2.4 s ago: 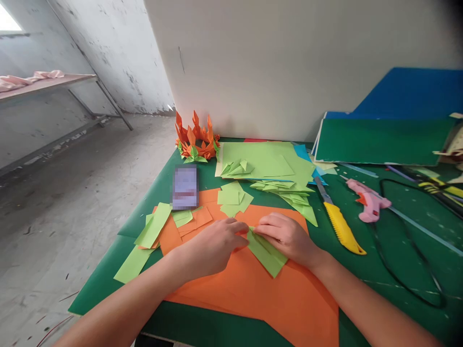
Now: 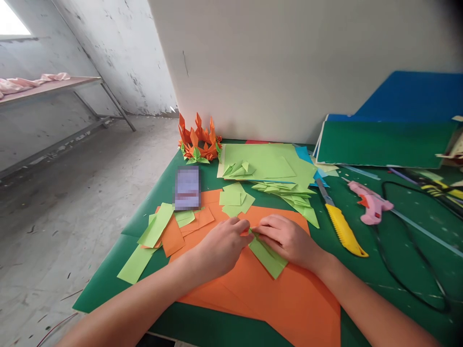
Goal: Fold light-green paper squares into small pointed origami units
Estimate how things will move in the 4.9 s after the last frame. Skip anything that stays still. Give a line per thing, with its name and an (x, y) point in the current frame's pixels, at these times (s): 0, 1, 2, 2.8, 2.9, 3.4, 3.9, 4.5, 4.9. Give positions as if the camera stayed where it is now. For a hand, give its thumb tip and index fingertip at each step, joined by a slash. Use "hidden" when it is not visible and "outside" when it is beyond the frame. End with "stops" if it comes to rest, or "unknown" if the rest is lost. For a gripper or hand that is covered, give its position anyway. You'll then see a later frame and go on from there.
light-green origami paper piece: (268, 254) (265, 257) (265, 261) (267, 268) (266, 269) (265, 269) (263, 260) stops
left hand: (238, 244)/(251, 244) (258, 235)/(253, 239) (261, 238)/(251, 246) (261, 249)/(251, 252) (261, 250)/(251, 252) (265, 248)/(254, 253) (265, 238)/(248, 243) (260, 235)/(247, 246) (259, 239)/(249, 248)
right hand: (262, 235)/(252, 233) (262, 230)/(259, 230) (261, 235)/(264, 242) (261, 241)/(268, 247) (260, 242)/(265, 246) (261, 240)/(269, 244) stops

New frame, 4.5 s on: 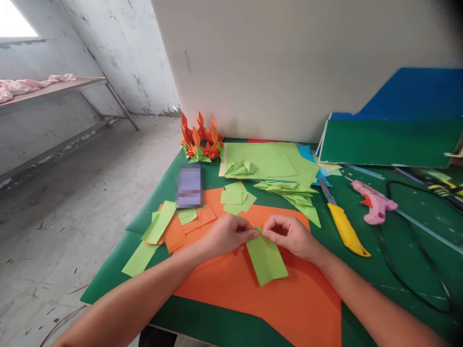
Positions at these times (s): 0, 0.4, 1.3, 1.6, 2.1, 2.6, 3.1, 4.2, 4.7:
light-green origami paper piece: (265, 257) (265, 258) (266, 260) (266, 262) (268, 260) (270, 257) (275, 251) stops
left hand: (261, 233)/(248, 244) (260, 237)/(250, 246) (262, 238)/(251, 240) (263, 240)/(251, 241) (259, 234)/(250, 237) (252, 245)/(251, 247) (255, 246)/(259, 247) (247, 241)/(256, 244) (244, 240)/(256, 243)
right hand: (263, 231)/(269, 238) (262, 235)/(269, 240) (262, 237)/(269, 242) (263, 238)/(269, 243) (262, 235)/(268, 240) (261, 232)/(256, 231) (265, 229)/(266, 229) (266, 231)/(265, 237) (267, 233)/(265, 241)

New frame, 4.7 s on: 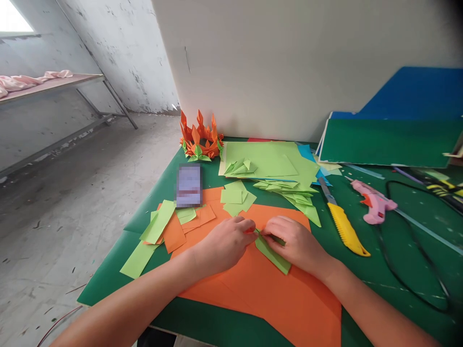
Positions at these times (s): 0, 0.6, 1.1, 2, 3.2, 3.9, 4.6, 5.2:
light-green origami paper piece: (273, 253) (273, 253) (273, 252) (272, 250) (261, 229) stops
left hand: (244, 240)/(256, 242) (245, 242)/(256, 244) (244, 241)/(256, 243) (237, 245)/(251, 247) (252, 239)/(244, 245) (240, 239)/(246, 254) (258, 233)/(259, 239) (257, 235)/(257, 239)
right hand: (267, 233)/(265, 241) (267, 234)/(267, 242) (267, 234)/(268, 243) (278, 241)/(286, 249) (267, 238)/(258, 239) (268, 240)/(264, 244) (266, 235)/(270, 240) (266, 234)/(271, 238)

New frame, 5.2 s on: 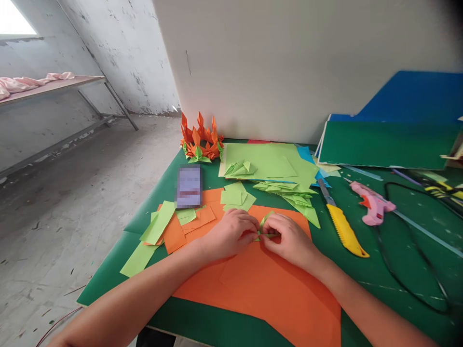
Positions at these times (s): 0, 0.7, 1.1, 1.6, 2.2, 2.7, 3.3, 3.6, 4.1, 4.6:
left hand: (256, 236)/(257, 240) (255, 239)/(255, 242) (245, 244)/(250, 254) (243, 242)/(256, 250) (245, 244)/(258, 251) (255, 257)/(263, 247) (256, 271)/(265, 251) (264, 277)/(272, 249) (269, 282)/(275, 247) (270, 283)/(276, 249)
right hand: (266, 235)/(271, 239) (267, 234)/(271, 238) (267, 234)/(271, 238) (267, 234)/(272, 238) (274, 229)/(279, 232) (276, 231)/(265, 242) (287, 214)/(278, 221) (277, 218)/(269, 212) (270, 220)/(265, 215) (269, 219)/(268, 216)

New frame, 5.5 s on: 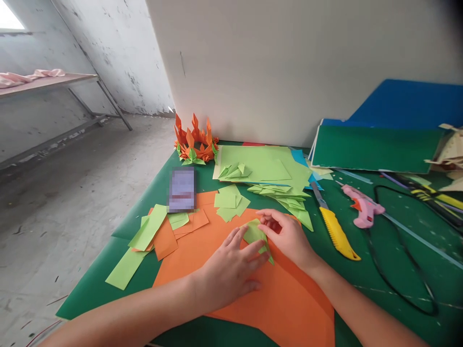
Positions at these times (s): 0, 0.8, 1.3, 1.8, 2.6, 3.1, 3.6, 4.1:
right hand: (262, 224)/(257, 216) (263, 229)/(252, 232) (265, 230)/(254, 234) (265, 230)/(253, 232) (262, 233)/(259, 235) (258, 230)/(256, 233) (263, 234)/(256, 238) (268, 229)/(250, 228)

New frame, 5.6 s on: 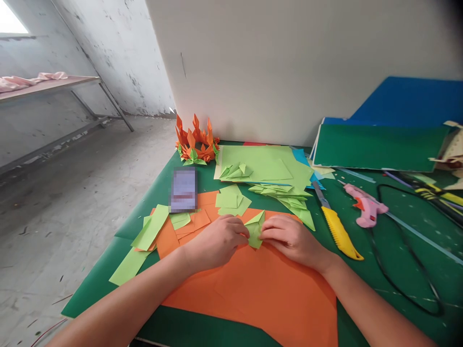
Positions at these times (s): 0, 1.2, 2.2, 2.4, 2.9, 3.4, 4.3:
left hand: (239, 240)/(249, 252) (239, 239)/(251, 248) (240, 239)/(249, 246) (241, 239)/(250, 243) stops
right hand: (266, 238)/(260, 241) (257, 235)/(261, 238) (257, 239)/(264, 246) (258, 239)/(264, 246) (258, 239)/(264, 246) (258, 238)/(262, 245) (258, 249)/(252, 248)

